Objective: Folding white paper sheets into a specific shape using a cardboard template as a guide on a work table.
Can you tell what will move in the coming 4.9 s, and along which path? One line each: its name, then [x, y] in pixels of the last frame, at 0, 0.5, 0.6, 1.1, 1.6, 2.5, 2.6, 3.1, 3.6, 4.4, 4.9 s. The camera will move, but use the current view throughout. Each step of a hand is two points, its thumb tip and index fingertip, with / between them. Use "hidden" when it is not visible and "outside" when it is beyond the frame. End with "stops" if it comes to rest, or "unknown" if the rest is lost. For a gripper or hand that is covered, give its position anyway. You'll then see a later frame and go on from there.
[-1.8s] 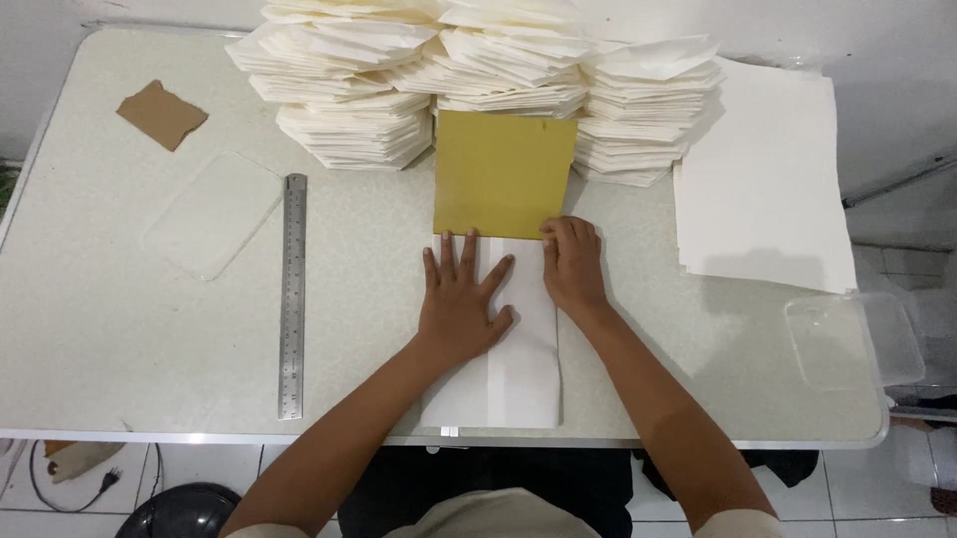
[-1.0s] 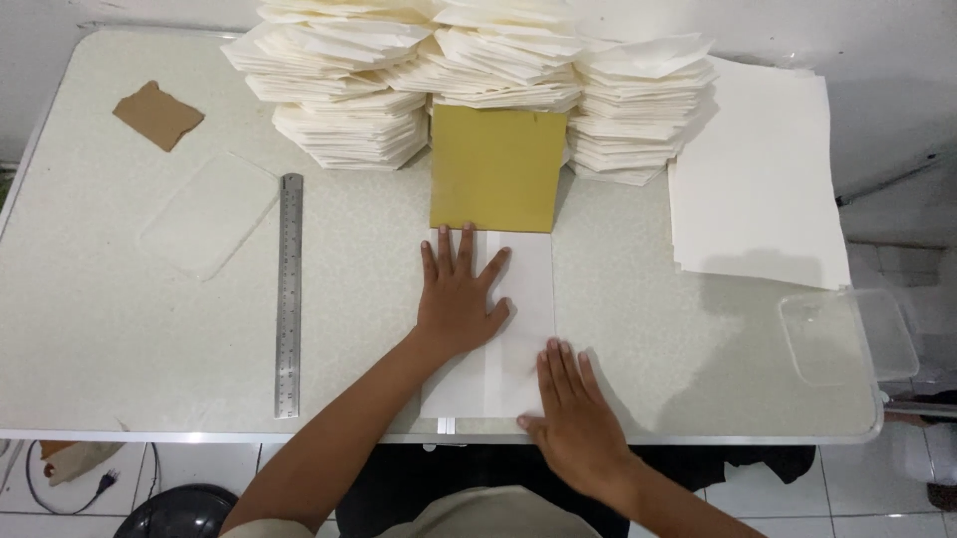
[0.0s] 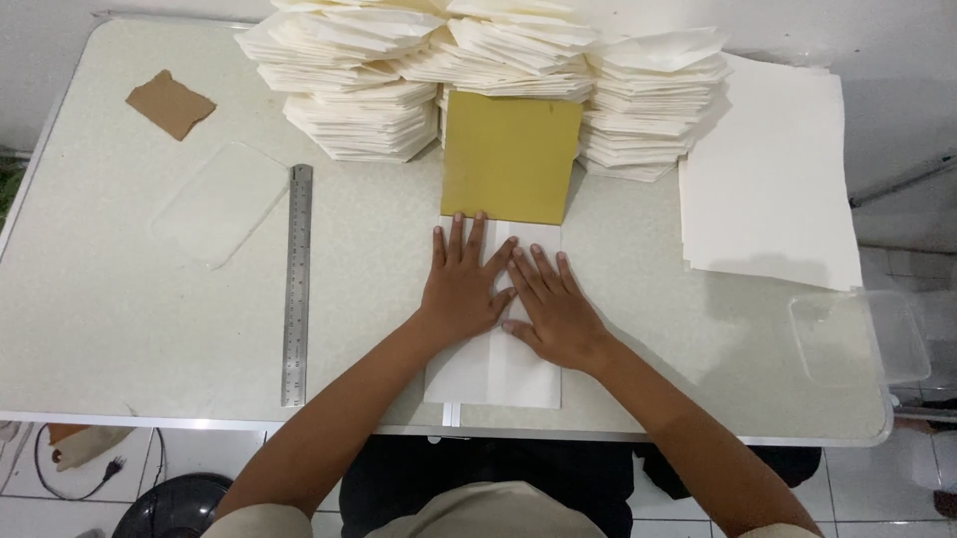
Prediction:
mustard-yellow cardboard template: [508, 158] [508, 158] [508, 158] [508, 158] [508, 158] [502, 261] [499, 262] [503, 261] [506, 255] [508, 248] [507, 247]
white folded paper sheet: [495, 311] [497, 314] [496, 314] [497, 316] [498, 317] [504, 356] [504, 358] [506, 361] [504, 357] stops
left hand: [514, 290]/[513, 240] [516, 349]/[513, 273] [511, 372]/[510, 279] [509, 395]/[516, 304] [511, 384]/[516, 305] [479, 422]/[504, 369] [477, 413]/[498, 383] [510, 270]/[521, 234] [513, 261]/[524, 224] stops
right hand: [501, 321]/[507, 265] [509, 372]/[506, 282] [512, 383]/[504, 282] [515, 397]/[506, 285] [538, 287]/[551, 239] [563, 278]/[535, 263] [564, 276]/[534, 264] [534, 324]/[533, 278] [507, 435]/[491, 380] [465, 475]/[429, 412] [509, 400]/[496, 361]

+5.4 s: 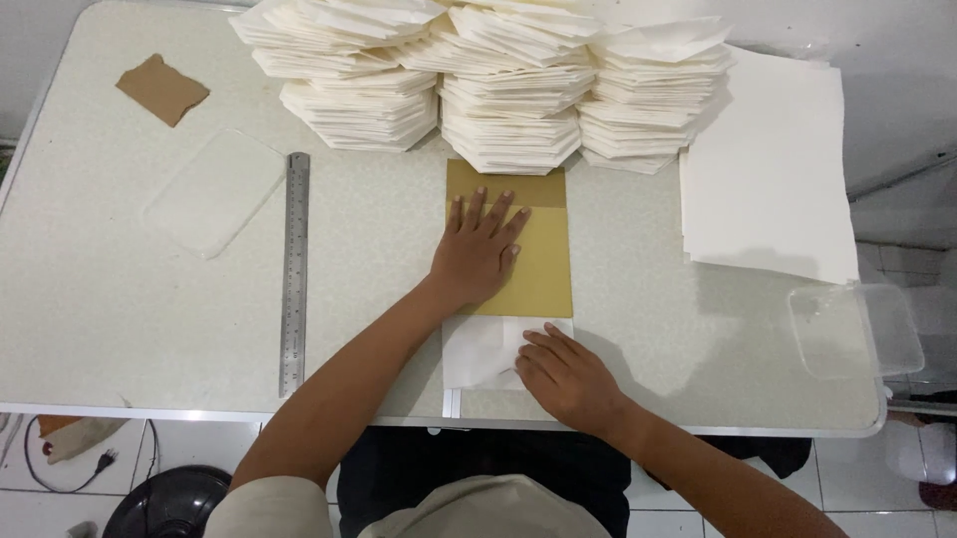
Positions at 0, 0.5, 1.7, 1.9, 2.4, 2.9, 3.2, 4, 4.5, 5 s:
white folded paper sheet: [508, 344] [506, 344] [508, 345] [510, 344] [507, 330] [509, 325] [509, 324] [515, 320] stops
left hand: [515, 246]/[526, 212] [514, 247]/[526, 213] [513, 246]/[524, 209] [514, 247]/[525, 210] [519, 255]/[529, 243] [515, 286]/[502, 284] [516, 273]/[520, 276] [518, 260]/[508, 267] [512, 250]/[494, 256] [516, 252]/[487, 240]
right hand: [516, 368]/[518, 359] [522, 333]/[526, 329] [456, 447]/[496, 378] [454, 444]/[500, 376] [450, 405]/[510, 319] [463, 387]/[512, 313] [514, 325]/[533, 292] [531, 271]/[532, 282] [532, 262]/[543, 274] [534, 258]/[548, 270]

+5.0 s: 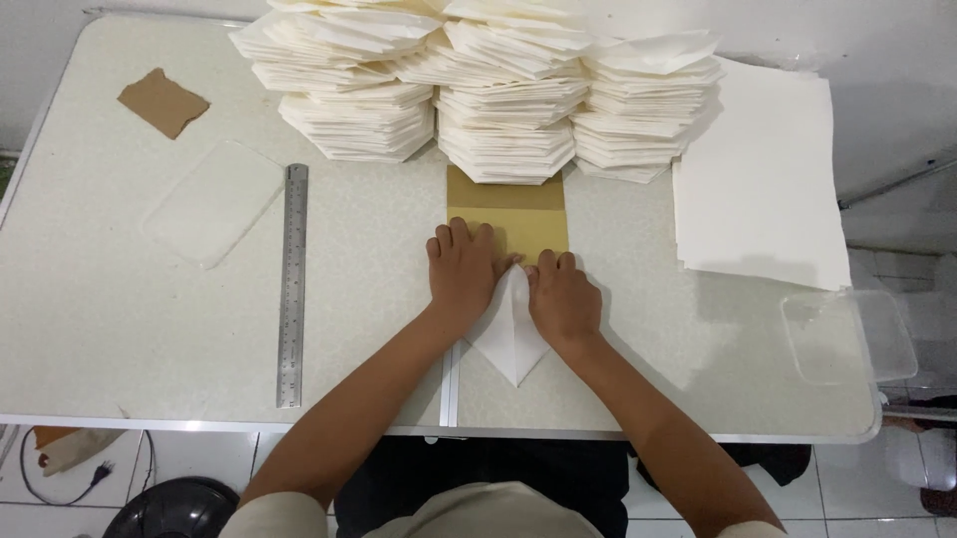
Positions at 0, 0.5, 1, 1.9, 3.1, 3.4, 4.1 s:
left hand: [513, 261]/[485, 248] [507, 265]/[485, 234] [511, 252]/[485, 227] stops
right hand: [531, 266]/[545, 278] [520, 271]/[544, 282] [526, 270]/[540, 266] [545, 335]/[574, 313] [509, 331]/[534, 291] [510, 326]/[518, 307] [499, 330]/[485, 313]

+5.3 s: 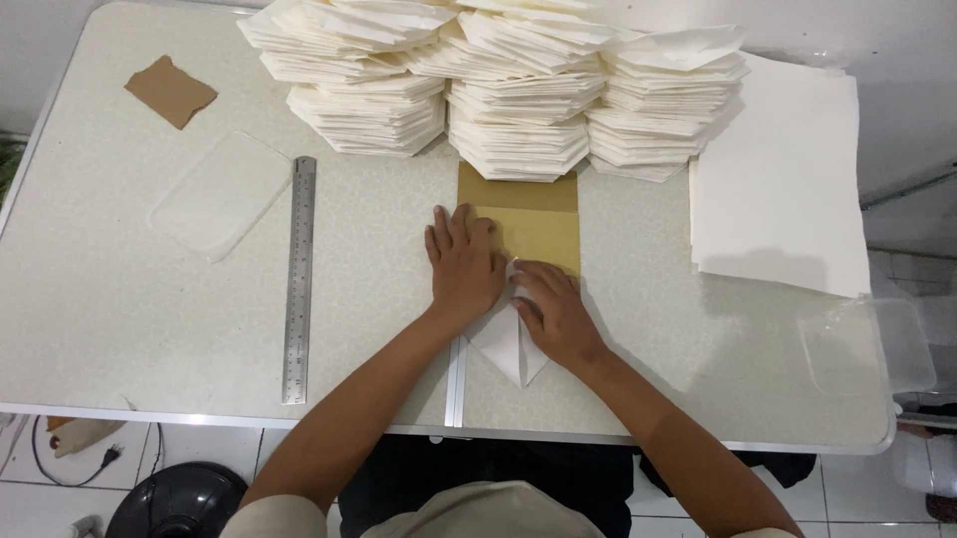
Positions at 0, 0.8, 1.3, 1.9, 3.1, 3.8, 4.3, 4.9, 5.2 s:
left hand: [500, 256]/[491, 230] [476, 321]/[474, 260] [482, 328]/[483, 257] [491, 330]/[489, 294] [497, 322]/[497, 316] [495, 326]/[498, 328] [507, 328]/[496, 325] [513, 331]/[509, 296] [516, 333]/[499, 289]
right hand: [516, 297]/[510, 277] [502, 309]/[506, 269] [502, 387]/[511, 278] [530, 323]/[536, 281] [537, 312]/[536, 316] [539, 324]/[536, 328] [536, 340]/[531, 335] [531, 364]/[513, 349] [526, 327]/[526, 310]

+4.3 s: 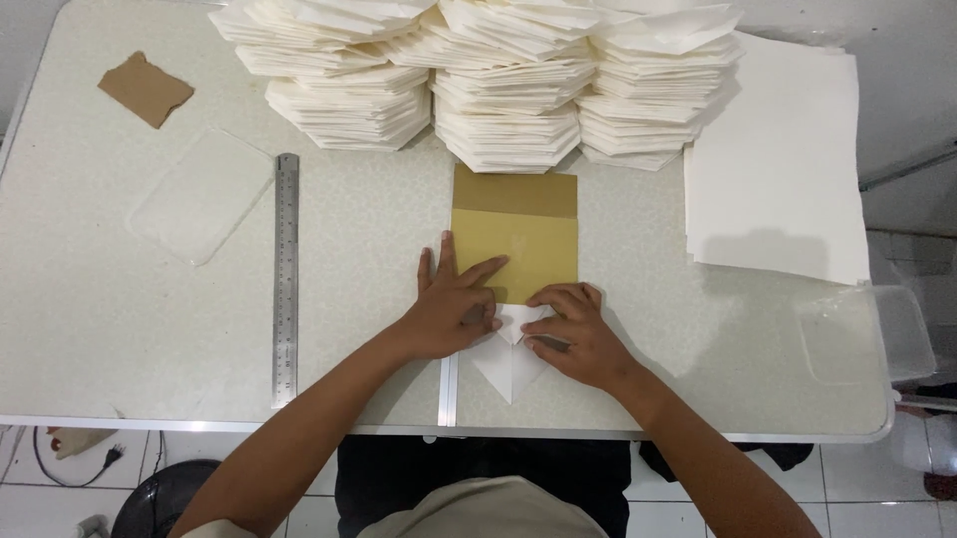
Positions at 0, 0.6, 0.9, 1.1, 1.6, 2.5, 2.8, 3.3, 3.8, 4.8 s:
left hand: [498, 326]/[488, 323] [504, 329]/[500, 293] [508, 331]/[489, 286] [509, 333]/[478, 279] [506, 338]/[470, 267] [505, 336]/[483, 283] [507, 337]/[492, 305] [508, 320]/[491, 288] [510, 301]/[495, 300] [504, 349]/[512, 325]
right hand: [528, 337]/[523, 332] [524, 362]/[505, 347] [518, 324]/[517, 306] [490, 307]/[503, 303] [535, 309]/[568, 267] [521, 339]/[542, 299] [521, 336]/[535, 307] [501, 412]/[504, 367] [511, 380]/[506, 354] [514, 359]/[498, 339]

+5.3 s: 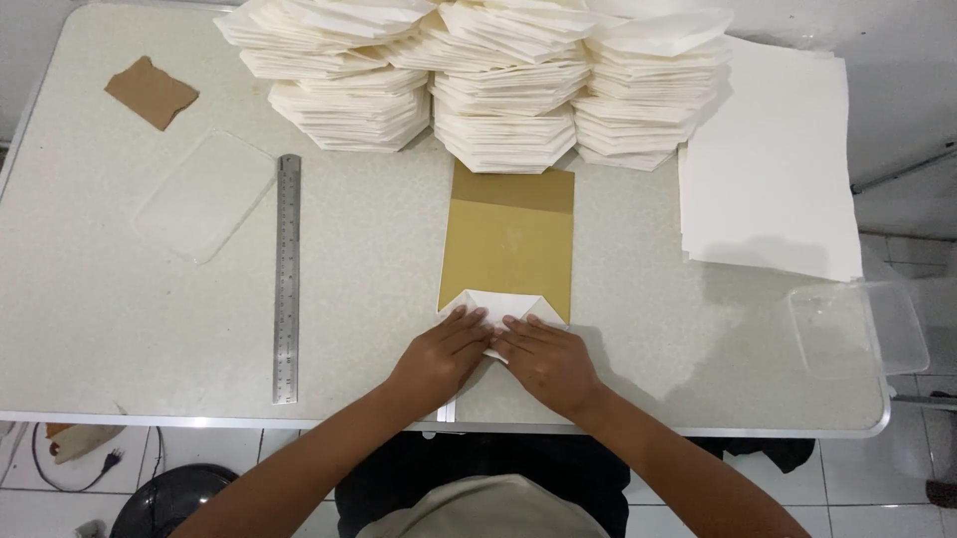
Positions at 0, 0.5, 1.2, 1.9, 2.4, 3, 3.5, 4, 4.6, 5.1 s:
left hand: [490, 352]/[493, 337] [489, 335]/[485, 333] [487, 324]/[472, 329] [485, 336]/[465, 332] [473, 334]/[461, 328] [470, 340]/[464, 289] [481, 333]/[474, 296] [490, 315]/[470, 276] [490, 290]/[472, 272] [493, 312]/[485, 287]
right hand: [500, 351]/[492, 338] [510, 337]/[523, 338] [511, 325]/[528, 336] [504, 333]/[529, 338] [519, 346]/[544, 336] [533, 341]/[548, 290] [518, 325]/[530, 301] [508, 308]/[531, 277] [508, 302]/[531, 273] [517, 311]/[530, 295]

